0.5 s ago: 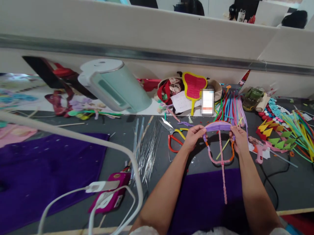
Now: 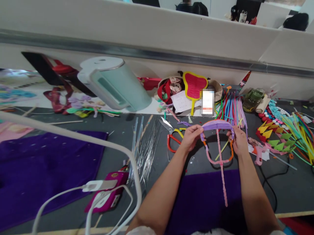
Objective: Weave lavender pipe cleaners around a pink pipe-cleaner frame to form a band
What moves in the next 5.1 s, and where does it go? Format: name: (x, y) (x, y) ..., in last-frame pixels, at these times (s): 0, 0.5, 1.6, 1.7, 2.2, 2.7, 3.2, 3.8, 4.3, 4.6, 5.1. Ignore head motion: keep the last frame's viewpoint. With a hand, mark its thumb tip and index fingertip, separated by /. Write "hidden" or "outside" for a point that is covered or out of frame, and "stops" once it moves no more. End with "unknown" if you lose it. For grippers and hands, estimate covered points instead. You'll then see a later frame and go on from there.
pink pipe-cleaner frame with lavender band: (219, 140) (219, 119) (213, 124) (213, 124) (212, 126) (214, 127) (214, 127) (215, 127) (213, 128) stops
left hand: (204, 129)/(202, 131) (206, 128)/(205, 129) (207, 130)/(205, 126) (208, 130)/(205, 125) (209, 130)/(206, 129) (209, 130)/(208, 129) (205, 127)/(209, 129) (207, 128)/(210, 129) (212, 132)/(212, 131) stops
right hand: (234, 126)/(230, 130) (220, 133)/(221, 125) (222, 132)/(220, 131) (220, 133)/(219, 133) (217, 135)/(218, 135) (221, 132)/(223, 132) (223, 131)/(222, 130) (224, 131)/(223, 129) (221, 131)/(221, 130) (220, 132)/(220, 133) (219, 132)/(220, 134)

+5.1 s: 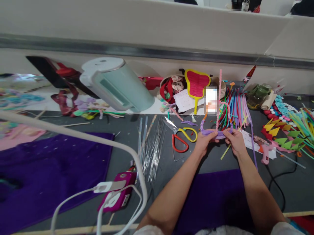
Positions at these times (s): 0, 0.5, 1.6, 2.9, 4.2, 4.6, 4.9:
pink pipe-cleaner frame with lavender band: (217, 128) (217, 128) (219, 126) (216, 127) (212, 121) stops
single lavender pipe cleaner: (253, 140) (253, 140) (253, 140) (253, 140) (253, 140) (266, 138) (259, 137)
left hand: (217, 132)/(217, 132) (217, 131)/(217, 132) (211, 128)/(213, 127) (215, 132)/(217, 128) (209, 125)/(211, 124) (213, 128)/(213, 125) (213, 128)/(213, 124)
right hand: (224, 131)/(225, 133) (224, 131)/(225, 132) (227, 130)/(227, 131) (227, 132)/(226, 133) (235, 129)/(235, 132) (251, 128)/(251, 127) (251, 132)/(252, 128)

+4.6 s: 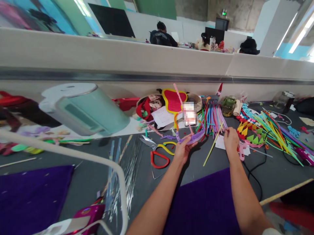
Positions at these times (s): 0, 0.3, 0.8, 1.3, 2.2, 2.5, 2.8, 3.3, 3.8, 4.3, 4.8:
pink pipe-cleaner frame with lavender band: (192, 133) (191, 131) (189, 133) (190, 133) (195, 132) (194, 134) (197, 135) (198, 136) (198, 136) (196, 135) (196, 134)
single lavender pipe cleaner: (229, 133) (226, 135) (226, 135) (219, 131) (210, 133) (210, 133) (207, 132) (206, 132) (203, 133) (196, 137) (192, 137)
left hand: (192, 137)/(192, 134) (192, 137)/(192, 134) (190, 136)/(190, 135) (191, 137)/(191, 135) (195, 140)/(195, 137) (195, 140)/(195, 135) (197, 142)/(197, 137) (199, 142)/(200, 134) (199, 142)/(199, 135) (199, 142)/(197, 139) (198, 142)/(196, 138)
right hand: (227, 131)/(227, 131) (228, 136)/(229, 132) (231, 126)/(231, 127) (233, 127)/(234, 127) (226, 127)/(227, 129) (227, 127)/(228, 128) (226, 127)/(228, 128) (222, 128)/(224, 130) (211, 132)/(212, 132) (209, 134)/(210, 133) (212, 132)/(212, 132)

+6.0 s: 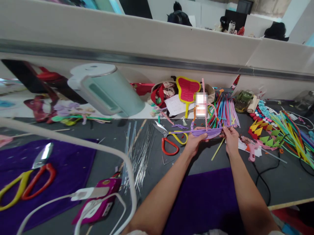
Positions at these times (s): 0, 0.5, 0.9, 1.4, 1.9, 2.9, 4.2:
right hand: (224, 127)/(224, 129) (226, 126)/(226, 128) (226, 126)/(226, 128) (226, 126)/(225, 128) (225, 126)/(225, 128) (225, 126)/(225, 128) (216, 132)/(213, 132)

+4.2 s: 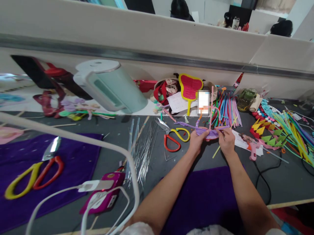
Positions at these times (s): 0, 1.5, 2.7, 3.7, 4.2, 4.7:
pink pipe-cleaner frame with lavender band: (210, 128) (215, 134) (214, 132) (203, 124) (204, 125) (206, 125)
single lavender pipe cleaner: (203, 129) (211, 133) (207, 130) (196, 129) (203, 128) (205, 129)

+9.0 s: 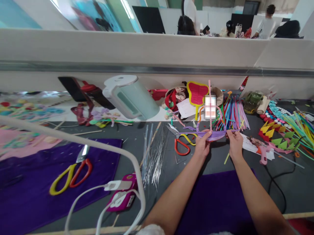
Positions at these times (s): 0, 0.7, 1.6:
pink pipe-cleaner frame with lavender band: (211, 129) (211, 129) (218, 127)
left hand: (212, 132)/(208, 130) (212, 133)/(209, 131) (205, 128)/(207, 128)

